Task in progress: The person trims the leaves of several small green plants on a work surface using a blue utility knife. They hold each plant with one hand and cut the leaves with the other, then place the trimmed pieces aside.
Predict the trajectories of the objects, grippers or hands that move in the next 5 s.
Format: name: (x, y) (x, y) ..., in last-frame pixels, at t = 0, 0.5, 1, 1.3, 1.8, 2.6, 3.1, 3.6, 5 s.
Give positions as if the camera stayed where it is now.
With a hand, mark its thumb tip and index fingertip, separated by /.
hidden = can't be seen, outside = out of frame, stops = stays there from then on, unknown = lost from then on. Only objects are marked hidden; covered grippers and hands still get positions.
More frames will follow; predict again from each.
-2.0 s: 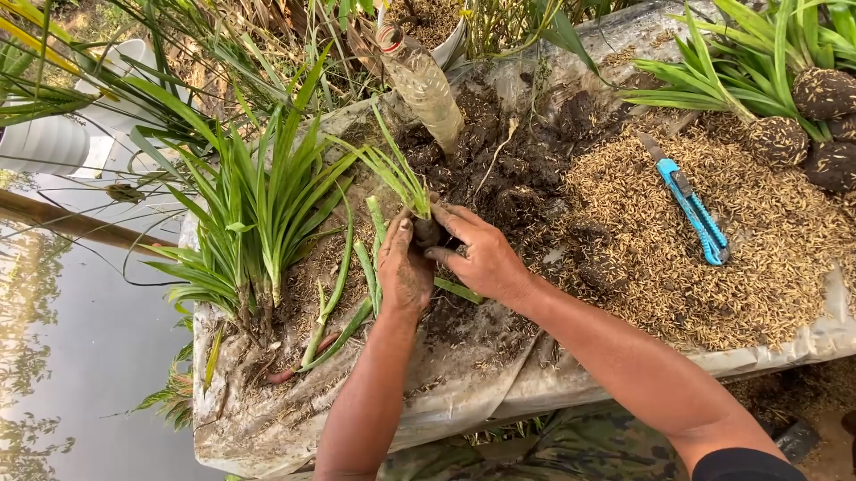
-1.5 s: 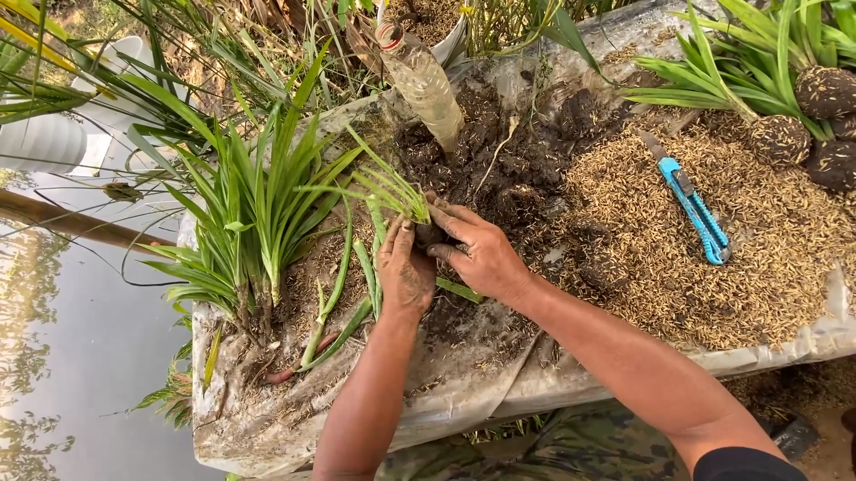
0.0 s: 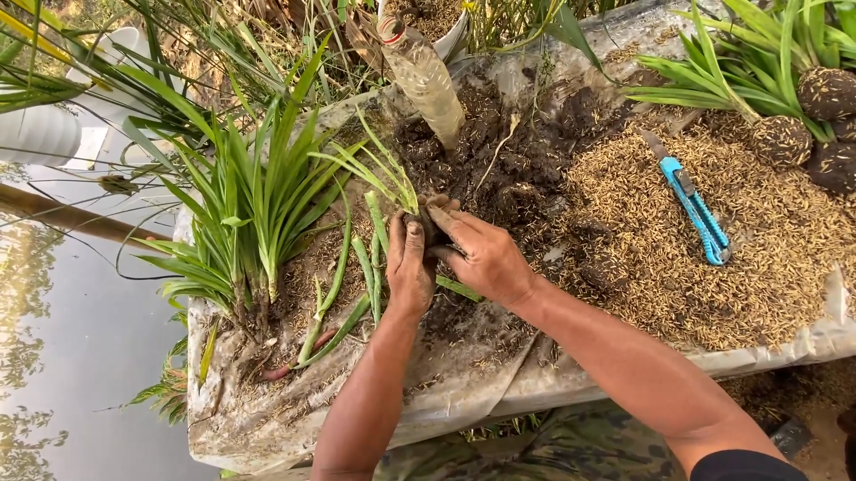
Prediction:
small green plant with mud root ball: (416, 219) (421, 209) (417, 220) (417, 221) (416, 220) (411, 219) (417, 222) (410, 225) (407, 234)
left hand: (418, 217)/(414, 190) (423, 229)/(403, 201) (406, 226)/(419, 194) (418, 228)/(424, 207) (404, 219)/(418, 204) (407, 224)/(413, 209) (406, 233)/(406, 213) (409, 227)/(414, 198) (386, 229)/(398, 185)
right hand: (431, 251)/(429, 210) (435, 242)/(436, 201) (431, 255)/(429, 220) (435, 253)/(429, 219) (433, 247)/(430, 219) (434, 240)/(423, 228) (431, 245)/(431, 213) (425, 259)/(422, 227) (419, 262)/(420, 226)

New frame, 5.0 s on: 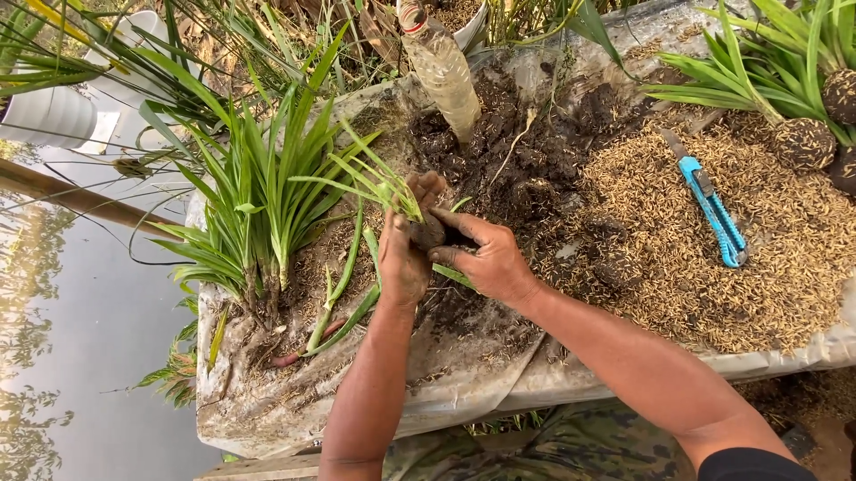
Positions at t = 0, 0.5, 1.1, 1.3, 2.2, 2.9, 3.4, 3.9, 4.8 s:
small green plant with mud root ball: (420, 224) (434, 209) (434, 211) (436, 207) (449, 207) (842, 139) outside hidden hidden
broad aloe leaf: (452, 275) (452, 275) (452, 275) (452, 275) (452, 275) (452, 275) (452, 275) (452, 275) (444, 252)
left hand: (399, 218)/(412, 175) (443, 221)/(427, 194) (445, 228)/(418, 200) (445, 226)/(425, 200) (422, 218)/(419, 196) (413, 211)/(409, 200) (386, 205)/(378, 192) (346, 200)/(342, 194) (307, 205)/(297, 190)
right hand: (431, 253)/(433, 217) (438, 236)/(446, 196) (445, 233)/(444, 202) (447, 232)/(445, 198) (446, 227)/(455, 193) (790, 169)/(836, 120) outside (809, 196)/(846, 166) (465, 268)/(468, 258)

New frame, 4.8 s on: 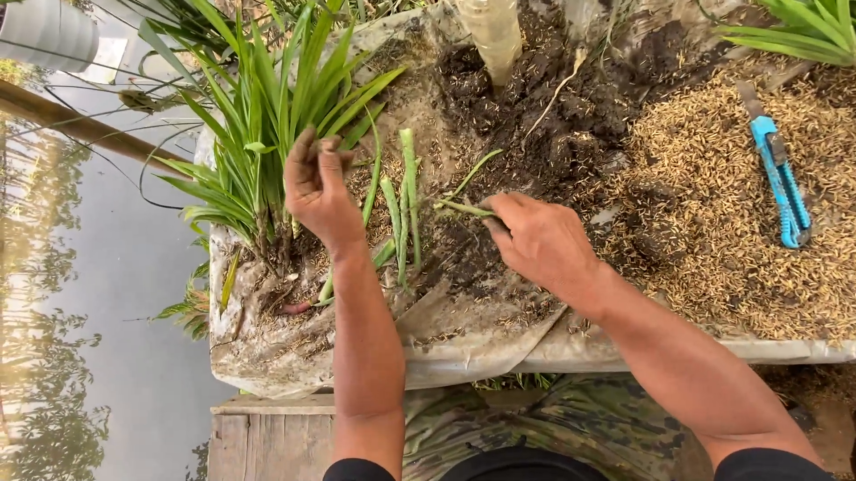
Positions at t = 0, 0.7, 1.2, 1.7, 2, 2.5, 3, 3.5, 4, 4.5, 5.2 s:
blue utility knife: (777, 175) (777, 175) (779, 171) (781, 167) (809, 165) (745, 214) (618, 260) (616, 262) (596, 250) (579, 254) (597, 256)
broad aloe leaf: (468, 210) (486, 174) (421, 186) (427, 191) (383, 178) (345, 195) (389, 219) (439, 246) (499, 278) (496, 305) (503, 289)
left hand: (322, 149)/(311, 131) (476, 190)/(486, 169) (419, 159)/(425, 148) (424, 163)/(426, 147) (375, 152)/(375, 140) (344, 195)/(345, 187) (372, 180)/(362, 163) (418, 158)/(413, 153) (514, 274)/(519, 256) (520, 278)/(530, 274) (513, 288)/(517, 273)
right hand: (488, 229)/(493, 218) (512, 167)/(508, 137) (677, 145)/(722, 115) (757, 176)/(796, 172) (797, 172)/(822, 163) (735, 231)/(756, 207) (617, 281)/(622, 253) (611, 280)/(620, 264) (558, 275)/(558, 259) (541, 277)/(547, 262) (555, 264)/(552, 254)

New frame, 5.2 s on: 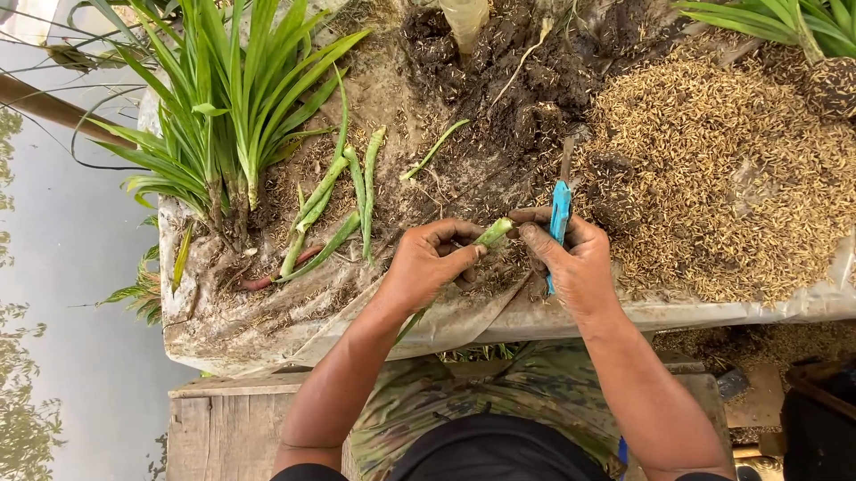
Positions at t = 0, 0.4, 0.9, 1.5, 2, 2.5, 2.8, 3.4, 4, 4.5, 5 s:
blue utility knife: (559, 219) (550, 218) (472, 196) (470, 201) stops
broad aloe leaf: (468, 254) (472, 243) (417, 233) (416, 163) (421, 77) (424, 67) (416, 68) (403, 79) (412, 76) (370, 137) (370, 129)
long slender aloe leaf: (369, 184) (369, 184) (369, 184) (369, 184) (369, 184) (352, 193) (381, 222) (389, 214) (417, 211) (406, 211) (407, 199)
left hand: (478, 253)/(483, 238) (463, 247)/(469, 230) (404, 229)/(414, 230) (399, 182)/(414, 169) (369, 223)/(363, 208) (312, 201)/(319, 192) (343, 209)/(353, 197) (319, 199)/(313, 193) (396, 222)/(401, 217) (380, 205)/(387, 205) (372, 187)/(389, 187)
right hand: (519, 227)/(516, 218) (509, 233)/(515, 219) (479, 217)/(483, 185) (434, 180)/(429, 169) (459, 145)/(461, 132) (450, 162)/(449, 148) (450, 162)/(448, 151) (444, 165)/(442, 152) (439, 167)/(440, 159) (434, 188)/(430, 178) (426, 205)/(422, 184)

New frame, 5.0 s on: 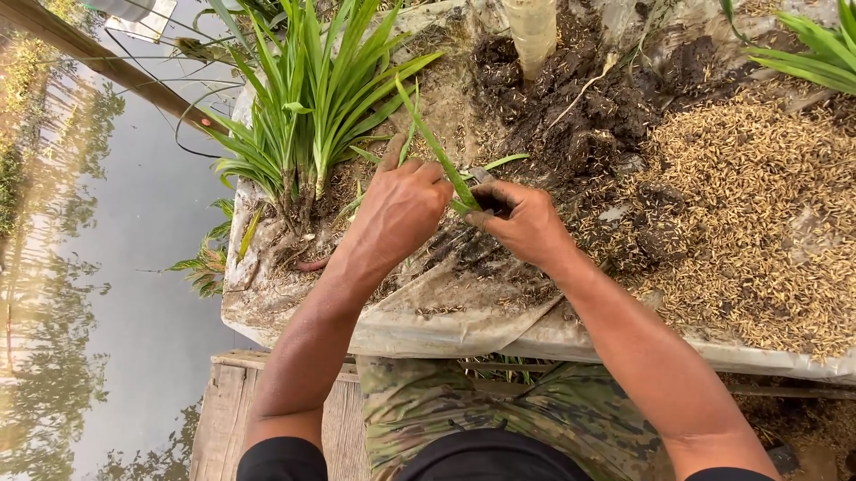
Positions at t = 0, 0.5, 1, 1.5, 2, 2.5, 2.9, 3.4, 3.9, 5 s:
broad aloe leaf: (433, 142) (470, 116) (570, 78) (591, 70) (576, 74) (493, 89) (497, 95) (507, 95) (499, 99) (500, 97)
long slender aloe leaf: (460, 206) (440, 124) (511, 81) (533, 78) (522, 79) (460, 110) (463, 111) (466, 107) (453, 116) (454, 115)
thin small aloe leaf: (495, 163) (495, 163) (495, 163) (495, 163) (435, 158) (462, 188) (468, 211) stops
curved green aloe leaf: (356, 257) (356, 257) (356, 257) (356, 257) (356, 257) (356, 257) (356, 257) (356, 257) (372, 234) (376, 207)
left hand: (427, 194)/(442, 196) (387, 188)/(387, 183) (382, 216)/(386, 206) (459, 190)/(455, 179) (424, 195)/(426, 186) (448, 215)/(448, 202) (387, 201)/(393, 189) (377, 182)/(386, 184) (377, 249)/(375, 245) (336, 256)/(340, 251)
right hand: (474, 216)/(473, 196) (485, 192)/(485, 179) (522, 154)/(532, 140) (534, 145)/(547, 133) (526, 155)/(537, 141) (496, 184)/(502, 172) (497, 180)/(504, 169) (497, 179)/(506, 166) (491, 183)/(499, 172) (492, 181)/(498, 169)

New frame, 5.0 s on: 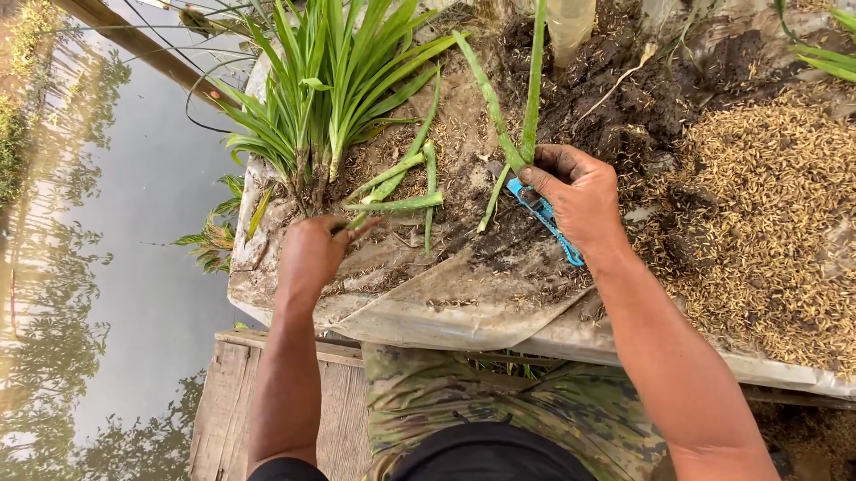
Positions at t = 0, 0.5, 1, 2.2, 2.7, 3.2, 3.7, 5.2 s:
broad aloe leaf: (535, 83) (543, 78) (550, 66) (553, 85) (544, 96) (569, 74) (536, 79) (479, 107)
long slender aloe leaf: (490, 99) (491, 90) (490, 90) (476, 83) (472, 83) (472, 78) (456, 90) (434, 154)
short pale green aloe leaf: (356, 222) (299, 197) (437, 153) (477, 125) (476, 127) (481, 125) (472, 136) (467, 171)
left hand: (350, 240)/(354, 234) (283, 229)/(281, 219) (457, 195)/(452, 180) (507, 171)/(496, 158) (502, 172)/(488, 160) (497, 180)/(492, 156) (496, 182)/(492, 158) (481, 173)/(478, 160)

